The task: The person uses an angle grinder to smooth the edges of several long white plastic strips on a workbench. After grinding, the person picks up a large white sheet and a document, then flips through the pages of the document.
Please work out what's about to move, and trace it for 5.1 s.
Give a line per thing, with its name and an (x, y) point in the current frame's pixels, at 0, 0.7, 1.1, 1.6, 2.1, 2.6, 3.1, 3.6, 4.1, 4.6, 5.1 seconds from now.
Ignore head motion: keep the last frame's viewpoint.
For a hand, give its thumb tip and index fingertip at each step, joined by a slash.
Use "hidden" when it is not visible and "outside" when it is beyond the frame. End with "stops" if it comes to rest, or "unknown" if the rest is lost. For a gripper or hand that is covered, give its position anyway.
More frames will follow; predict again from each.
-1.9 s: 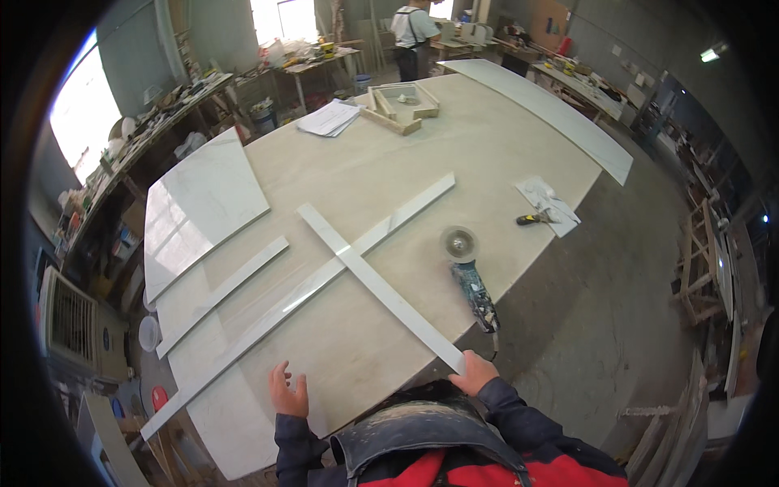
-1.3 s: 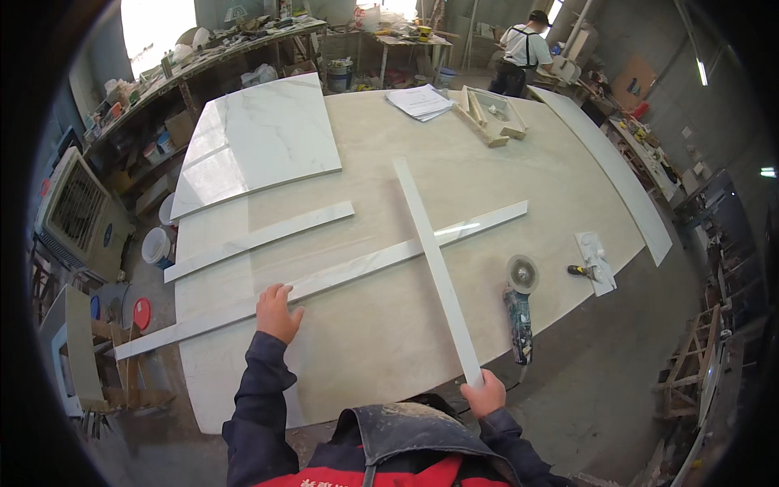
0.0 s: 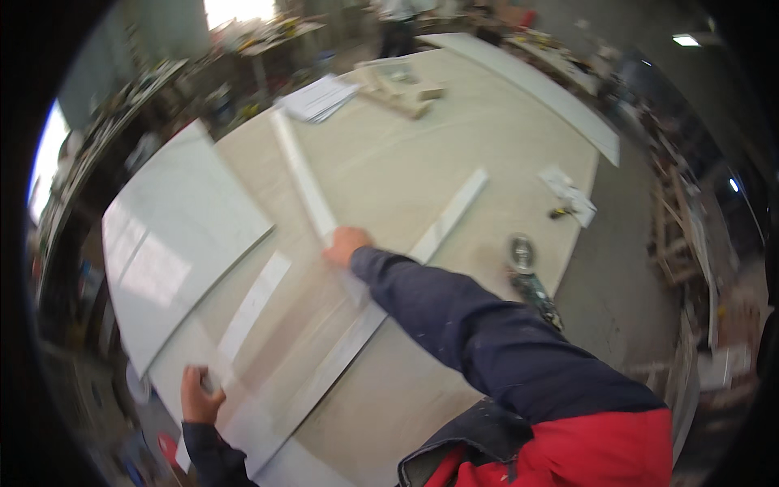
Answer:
medium white strip with mitered ends: (314, 205) (296, 196) stops
long white marble strip: (353, 338) (353, 338) (359, 343) (391, 315) (400, 290) (453, 269) (631, 272) (697, 291) (691, 281) (667, 218) (656, 165)
short white marble strip: (226, 351) (312, 400) (321, 375) (315, 370) (308, 359) (324, 361) (500, 359) (632, 345) (632, 334) (626, 253) (624, 189)
left hand: (216, 390)/(203, 377) (296, 437)/(281, 419) (303, 408)/(291, 390) (301, 401)/(286, 378) (296, 397)/(279, 381) (320, 421)/(302, 412) (493, 424)/(483, 417) (625, 393)/(619, 390) (627, 375)/(621, 374) (627, 283)/(622, 284) (631, 216)/(627, 217)
right hand: (323, 253)/(336, 247) (410, 286)/(411, 275) (490, 349)/(487, 341) (508, 370)/(506, 361) (526, 371)/(525, 362) (542, 373)/(540, 365) (591, 369)/(587, 364) (633, 367)/(630, 364) (637, 360)/(633, 357) (637, 296)/(630, 294) (624, 195)/(610, 195)

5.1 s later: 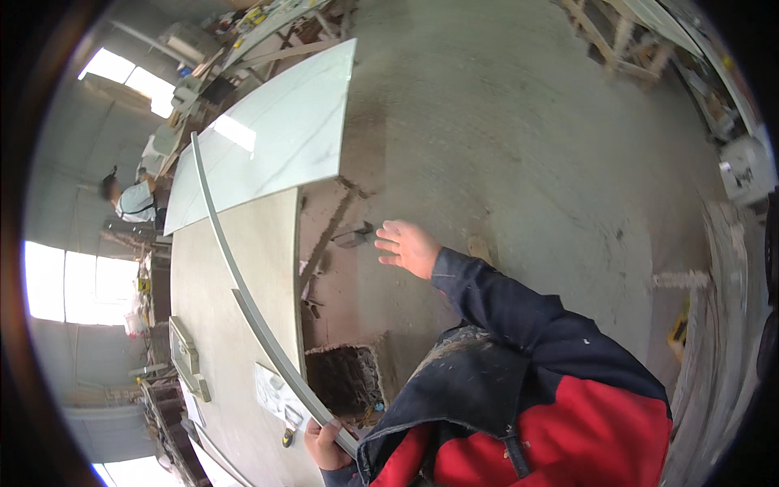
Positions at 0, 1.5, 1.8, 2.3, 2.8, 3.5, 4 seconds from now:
long white marble strip: (250, 304) (270, 138) (281, 104) (266, 108) (248, 121) (250, 131) (244, 124)
short white marble strip: (292, 384) (296, 148) (311, 102) (294, 97) (271, 108) (261, 117) (251, 120)
left hand: (332, 422)/(334, 417) (321, 167)/(317, 180) (338, 118)/(335, 129) (315, 106)/(315, 114) (289, 114)/(287, 122) (274, 122)/(275, 131) (264, 127)/(263, 135)
right hand: (391, 222)/(384, 226) (364, 44)/(363, 58) (371, 25)/(370, 38) (397, 21)/(400, 27) (406, 27)/(408, 28) (298, 67)/(298, 67) (302, 86)/(302, 89)

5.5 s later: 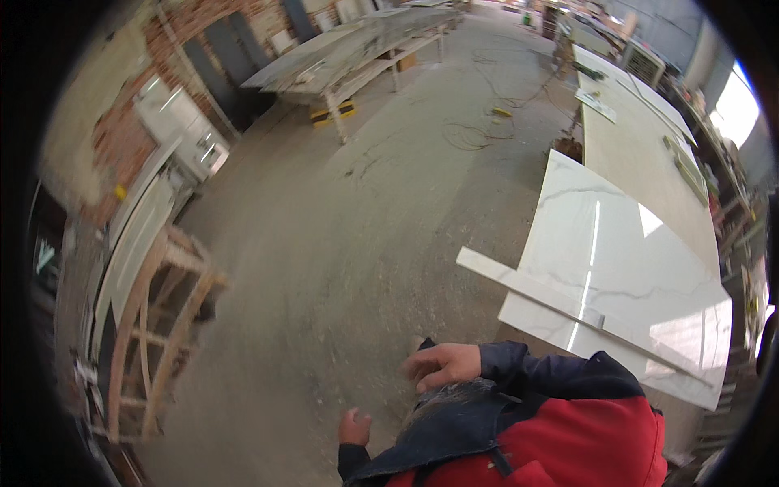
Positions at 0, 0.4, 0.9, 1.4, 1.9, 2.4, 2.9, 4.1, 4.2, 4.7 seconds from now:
left hand: (371, 416)/(359, 410) (316, 342)/(312, 341) (322, 240)/(321, 243) (376, 117)/(375, 119) (406, 120)/(401, 124) (448, 56)/(447, 57) (477, 56)/(476, 57) (584, 72)/(583, 74) (589, 78)/(588, 80) (657, 110)/(658, 114)
right hand: (421, 385)/(405, 371) (338, 241)/(323, 233) (376, 156)/(371, 167) (439, 137)/(449, 154) (482, 132)/(486, 138) (496, 76)/(501, 79) (525, 19)/(526, 22) (615, 59)/(617, 64) (623, 66)/(624, 71) (652, 91)/(653, 96)

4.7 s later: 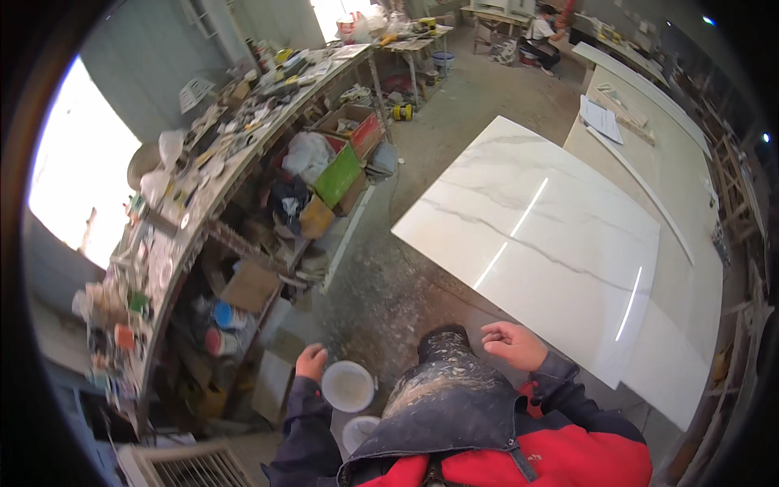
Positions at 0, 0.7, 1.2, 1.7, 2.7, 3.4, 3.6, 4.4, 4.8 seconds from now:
medium white strip with mitered ends: (649, 192) (649, 192) (649, 192) (649, 192) (654, 200) (674, 155) (686, 116) (636, 131) (592, 217)
large white marble slab: (542, 237) (542, 237) (543, 229) (561, 243) (568, 271) (593, 268) (603, 268) (620, 257) (620, 257)
left hand: (330, 352)/(326, 346) (365, 175)/(370, 181) (479, 134)/(481, 152) (492, 133)/(490, 148) (604, 168)/(609, 163) (602, 132)/(604, 130) (606, 112)/(608, 113) (640, 133)/(646, 142) (555, 60)/(566, 69)
right hand: (488, 346)/(483, 333) (440, 213)/(449, 213) (416, 273)/(420, 283) (420, 266)/(420, 272) (438, 291)/(430, 300) (499, 289)/(487, 308) (524, 282)/(512, 301) (548, 249)/(555, 256) (538, 379)/(539, 374)

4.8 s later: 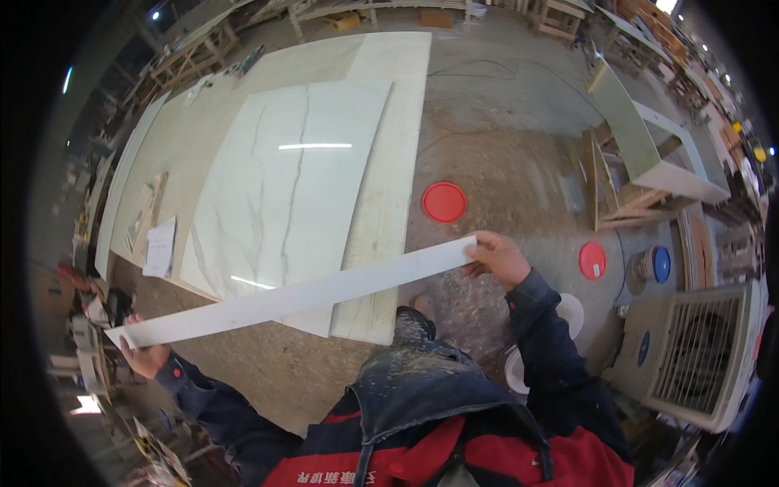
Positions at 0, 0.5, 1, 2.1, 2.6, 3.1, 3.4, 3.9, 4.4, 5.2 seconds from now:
medium white strip with mitered ends: (298, 297) (361, 238) (389, 184) (389, 211) (379, 191) (380, 181) (377, 192) (383, 210) (381, 206) (379, 168)
left hand: (125, 335)/(128, 317) (246, 399)/(246, 389) (337, 393)/(342, 387) (351, 347)/(348, 357) (349, 365)/(339, 372) (347, 367)/(338, 374) (350, 367)/(342, 374) (354, 351)/(343, 362) (355, 361)/(345, 367) (349, 373)/(340, 379)
right hand: (468, 247)/(460, 245) (470, 127)/(464, 129) (413, 97)/(411, 94) (420, 91)/(415, 85) (410, 102)/(407, 94) (413, 104)/(407, 92) (409, 101)/(404, 92) (413, 92)/(407, 84) (415, 95)/(408, 87) (407, 103)/(400, 93)

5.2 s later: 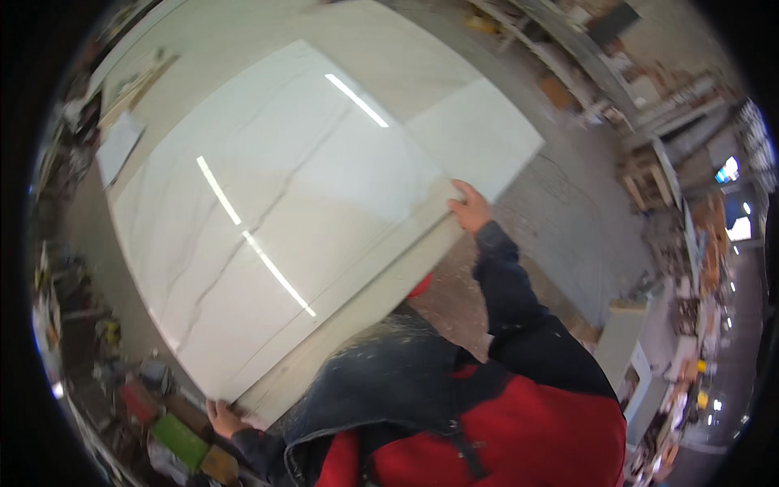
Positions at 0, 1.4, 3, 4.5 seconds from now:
medium white strip with mitered ends: (347, 290) (300, 317) hidden (134, 211)
left hand: (218, 399)/(209, 393) (229, 380)/(221, 373) (179, 432)/(179, 422) (116, 192)/(125, 175)
right hand: (449, 201)/(453, 180) (465, 185)/(476, 166) unknown

